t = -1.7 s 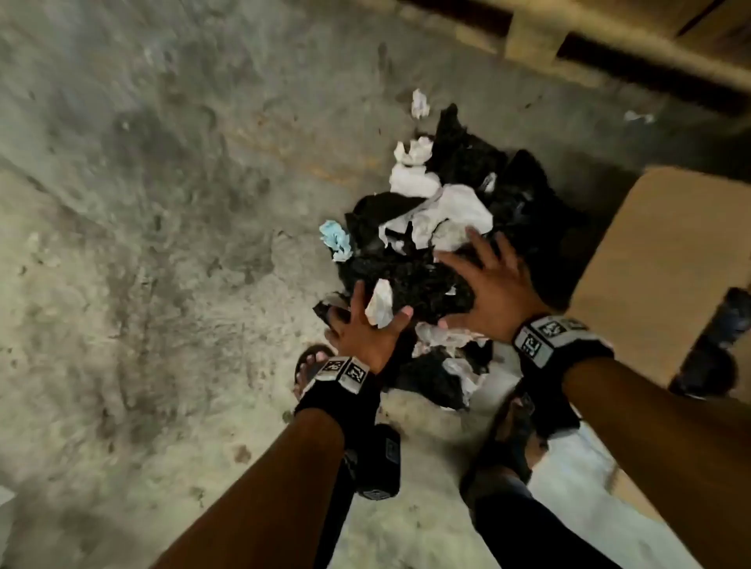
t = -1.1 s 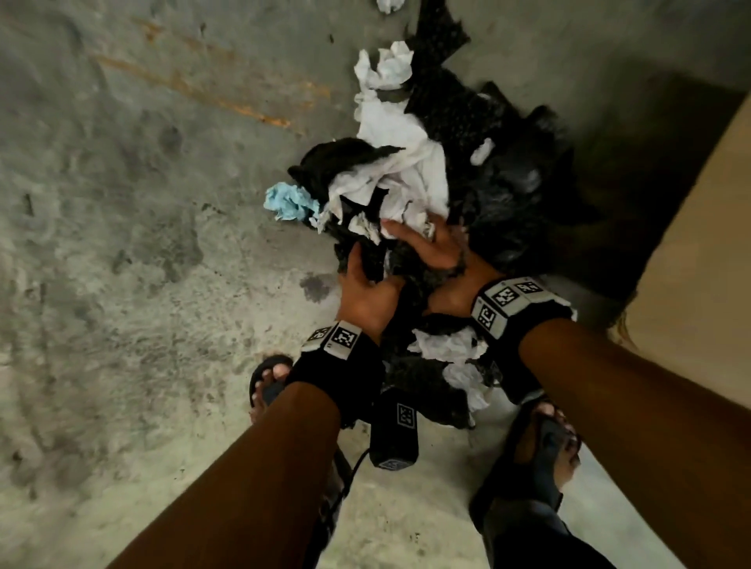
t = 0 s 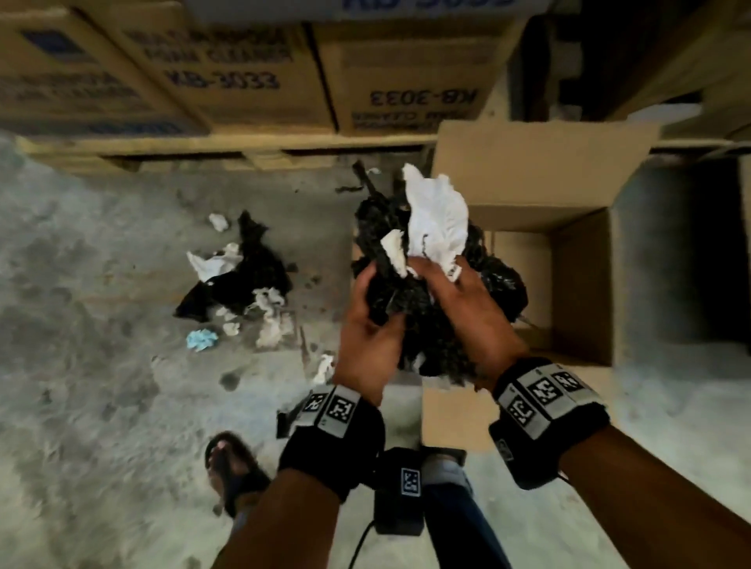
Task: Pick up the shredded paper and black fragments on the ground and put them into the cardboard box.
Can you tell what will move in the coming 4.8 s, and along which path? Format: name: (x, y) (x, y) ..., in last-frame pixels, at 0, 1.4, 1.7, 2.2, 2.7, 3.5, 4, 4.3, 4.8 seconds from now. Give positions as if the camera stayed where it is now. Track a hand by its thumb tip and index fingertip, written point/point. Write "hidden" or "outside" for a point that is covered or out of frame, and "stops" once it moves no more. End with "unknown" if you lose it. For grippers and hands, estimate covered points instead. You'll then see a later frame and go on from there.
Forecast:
large bundle of black scraps and white paper: (428, 270) (499, 281) (499, 281) hidden hidden hidden hidden hidden hidden
small clump of black scraps and white paper: (325, 403) (325, 403) (325, 403) (324, 401) (327, 368) (279, 277) (282, 257) (284, 244) (288, 224)
black mesh fragments: (241, 279) (241, 279) (241, 279) (241, 279) (241, 279) (241, 279) (232, 296) (244, 283) (264, 256)
large crumpled white paper piece: (214, 263) (214, 263) (214, 263) (214, 263) (214, 263) (214, 263) (220, 267) (233, 260) (226, 251)
left hand: (409, 300)/(389, 255) (306, 370)/(279, 338) (259, 413)/(238, 379) (289, 423)/(280, 401) (274, 405)/(264, 383) (221, 333)/(210, 323) (240, 295)/(198, 276) (249, 294)/(237, 272) (213, 261)/(214, 235)
right hand: (414, 282)/(422, 256) (385, 343)/(391, 306) (305, 393)/(317, 349) (303, 426)/(317, 372) (321, 376)/(313, 359) (266, 283)/(268, 274) (253, 309)/(251, 259) (267, 289)/(264, 268) (273, 240)/(293, 226)

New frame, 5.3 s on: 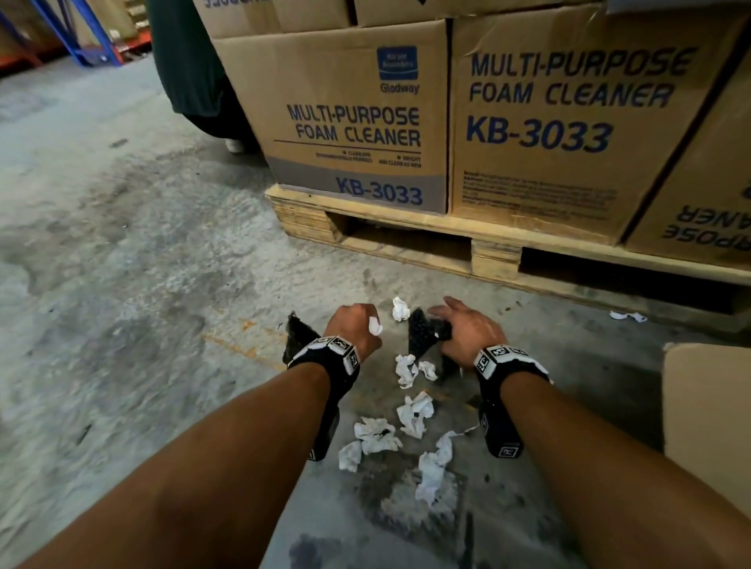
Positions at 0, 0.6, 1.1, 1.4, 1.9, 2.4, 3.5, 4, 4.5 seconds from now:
small clump of black scraps and white paper: (441, 331) (440, 356) (453, 342) (407, 379) (410, 387) (448, 369) (447, 428) (541, 431) (528, 430)
black mesh fragments: (425, 334) (433, 359) (450, 348) (409, 381) (410, 387) (448, 368) (447, 425) (542, 428) (529, 427)
large crumpled white paper piece: (374, 326) (400, 327) (378, 332) (356, 381) (383, 417) (391, 389) (390, 440) (482, 385) (462, 385)
small white paper scraps: (370, 440) (370, 440) (370, 440) (370, 440) (391, 444) (395, 414) (390, 475) (492, 422) (462, 419)
twisted white paper strip: (434, 467) (434, 467) (434, 467) (434, 467) (434, 467) (434, 467) (454, 471) (538, 483) (527, 478)
left hand: (377, 340)/(376, 329) (389, 332)/(398, 323) (378, 347)/(364, 331) (363, 414)/(342, 379) (390, 441)/(376, 409) (384, 416)/(379, 390) (377, 480)/(379, 444) (478, 425)/(472, 395) (449, 418)/(447, 389)
right hand: (445, 346)/(429, 308) (434, 363)/(426, 341) (437, 351)/(455, 352) (390, 424)/(399, 361) (411, 404)/(414, 390) (447, 393)/(446, 377) (451, 460)/(445, 437) (543, 455)/(563, 455) (529, 454)/(547, 446)

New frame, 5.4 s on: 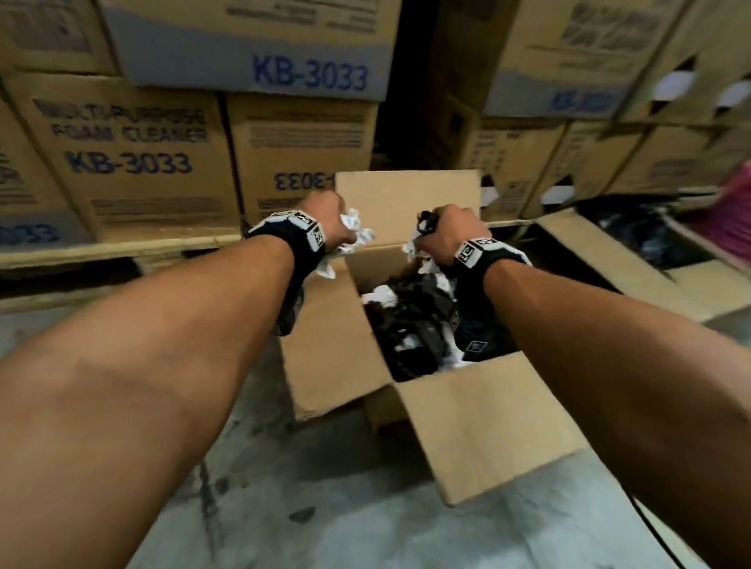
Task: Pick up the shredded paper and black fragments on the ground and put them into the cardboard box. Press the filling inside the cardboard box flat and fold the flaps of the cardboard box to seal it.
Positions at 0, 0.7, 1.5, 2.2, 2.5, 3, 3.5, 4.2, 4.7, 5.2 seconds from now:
large bundle of black scraps and white paper: (420, 323) (420, 323) (436, 321) (428, 342) (433, 322) (424, 315) stops
large crumpled white paper piece: (352, 224) (381, 275) (409, 324) (409, 324) (409, 324) hidden hidden hidden hidden hidden
brown cardboard box: (428, 328) (428, 328) (428, 328) (428, 328) (428, 328) (428, 328) (413, 336) (463, 270) (444, 283) (437, 290)
left hand: (354, 241)/(338, 226) (465, 246)/(434, 273) (436, 300)/(417, 269) (412, 341)/(402, 308) (434, 318)/(406, 284) (515, 254)/(486, 238) (524, 273)/(503, 256) (454, 284)/(432, 264) (358, 319)/(308, 319) (288, 348)/(280, 365)
right hand: (416, 242)/(430, 235) (469, 265)/(485, 279) (457, 291)/(457, 268) (427, 320)/(423, 297) (451, 293)/(442, 278) (523, 248)/(516, 246) (524, 285)/(521, 293) (508, 250)/(487, 245) (448, 300)/(435, 285) (369, 329)/(345, 306)

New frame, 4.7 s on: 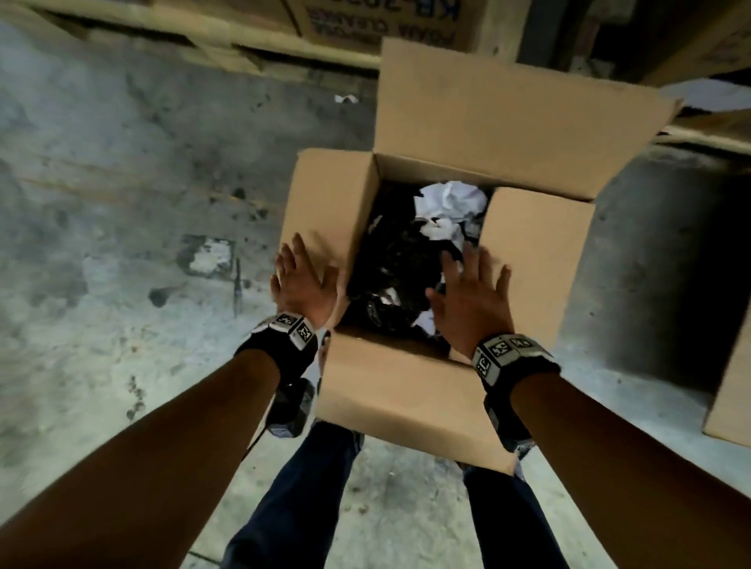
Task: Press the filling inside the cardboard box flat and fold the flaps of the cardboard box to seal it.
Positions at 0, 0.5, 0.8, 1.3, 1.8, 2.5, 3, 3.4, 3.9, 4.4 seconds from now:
brown cardboard box: (452, 264) (442, 263) (438, 267) (454, 274) (455, 275) (461, 283) (461, 256) (460, 256) (467, 247) (458, 267)
left hand: (332, 263)/(294, 237) (269, 256)/(270, 255) (286, 273)/(284, 270) (411, 341)/(399, 298) (372, 363)/(346, 317) (296, 351)/(320, 362) (396, 331)/(380, 283) (429, 297)/(416, 234) (422, 276)/(421, 230) (411, 325)/(400, 271)
right hand: (431, 290)/(447, 255) (334, 279)/(333, 239) (362, 282)/(362, 238) (472, 335)/(479, 300) (491, 372)/(504, 335) (574, 392)/(568, 389) (484, 335)/(494, 308) (481, 332)/(490, 317) (514, 143)/(558, 62) (539, 252)/(521, 208)

